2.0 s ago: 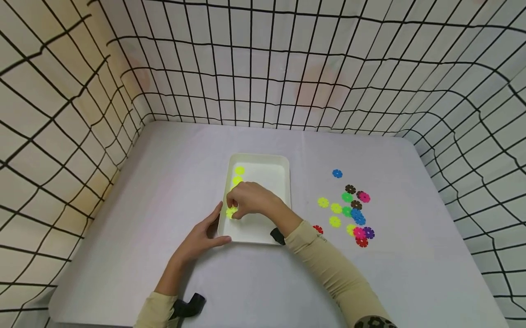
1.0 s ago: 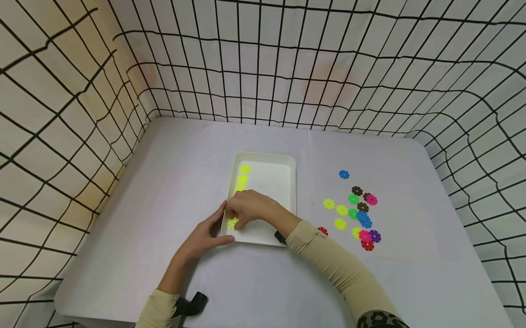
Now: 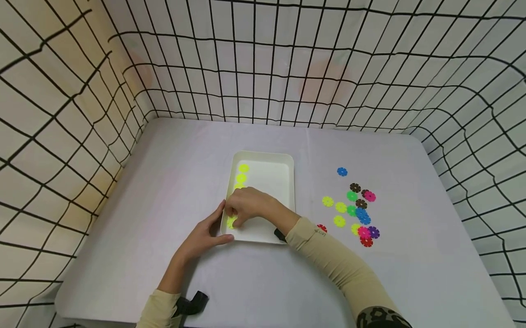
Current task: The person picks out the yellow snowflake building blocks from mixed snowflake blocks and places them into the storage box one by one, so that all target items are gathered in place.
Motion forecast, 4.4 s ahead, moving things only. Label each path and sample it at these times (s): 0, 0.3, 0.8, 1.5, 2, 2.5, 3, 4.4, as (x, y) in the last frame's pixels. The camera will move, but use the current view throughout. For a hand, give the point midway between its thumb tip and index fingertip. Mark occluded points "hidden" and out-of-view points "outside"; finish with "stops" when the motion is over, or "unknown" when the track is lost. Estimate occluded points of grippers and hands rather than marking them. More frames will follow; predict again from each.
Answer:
right hand: (241, 220) (240, 217) (257, 200) (319, 183) (327, 193) (330, 200) (331, 202) (326, 197)

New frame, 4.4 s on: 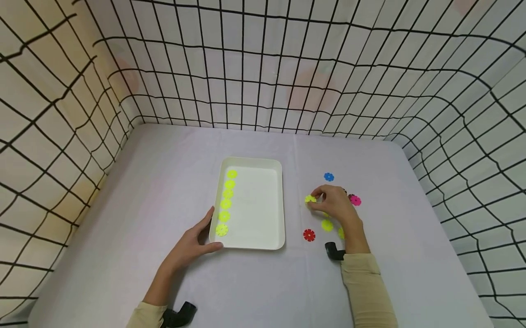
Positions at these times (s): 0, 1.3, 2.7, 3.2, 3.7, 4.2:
yellow snowflake block: (310, 199) (257, 165) (242, 173) stops
right hand: (314, 201) (261, 168) (246, 174) stops

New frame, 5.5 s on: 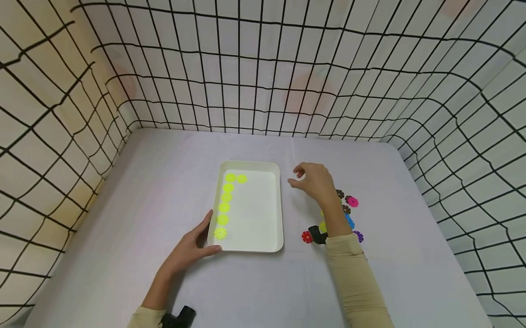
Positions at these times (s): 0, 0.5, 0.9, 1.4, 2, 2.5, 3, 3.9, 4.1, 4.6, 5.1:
yellow snowflake block: (325, 213) (325, 213) (325, 213) (326, 212) (326, 212) (326, 212) (323, 208) (299, 191) (295, 189) (276, 178) (253, 176)
right hand: (295, 177) (320, 194) (326, 206) (329, 213) (329, 213) (329, 213) (327, 209) (301, 193) (297, 191) (278, 179) (255, 178)

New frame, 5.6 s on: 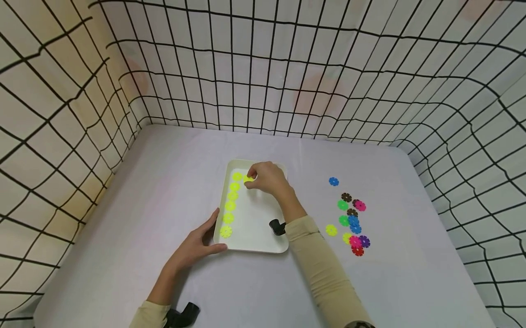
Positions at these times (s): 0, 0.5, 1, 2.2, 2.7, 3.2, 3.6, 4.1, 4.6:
right hand: (252, 181) (249, 186) (249, 187) (249, 186) (250, 186) (256, 183) (272, 181) (298, 191) (330, 215)

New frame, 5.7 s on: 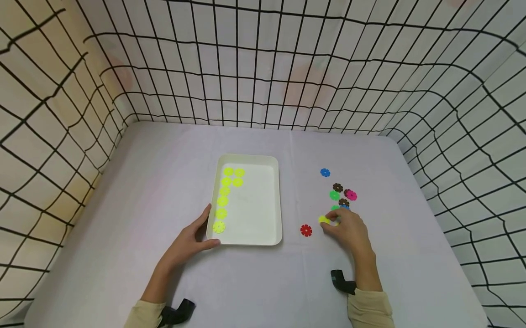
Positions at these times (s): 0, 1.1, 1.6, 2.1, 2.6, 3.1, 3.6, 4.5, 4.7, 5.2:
yellow snowflake block: (324, 220) (322, 217) (310, 205) (293, 189) (272, 179) (254, 178) (243, 178) (237, 188) (236, 190) (235, 191)
right hand: (329, 221) (327, 218) (314, 206) (297, 191) (276, 180) (258, 179) (245, 179) (241, 189) stops

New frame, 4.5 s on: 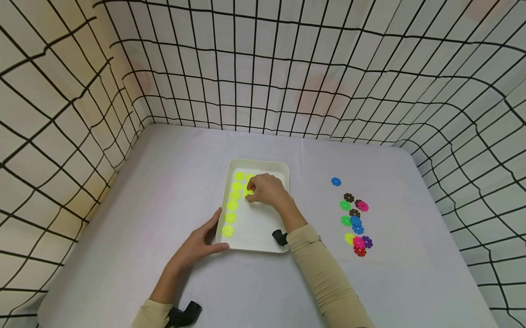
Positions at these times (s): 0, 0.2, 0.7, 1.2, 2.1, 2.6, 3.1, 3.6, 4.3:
right hand: (251, 194) (251, 196) (249, 197) (251, 197) (260, 188) (277, 190) (295, 200) (330, 219) (353, 239)

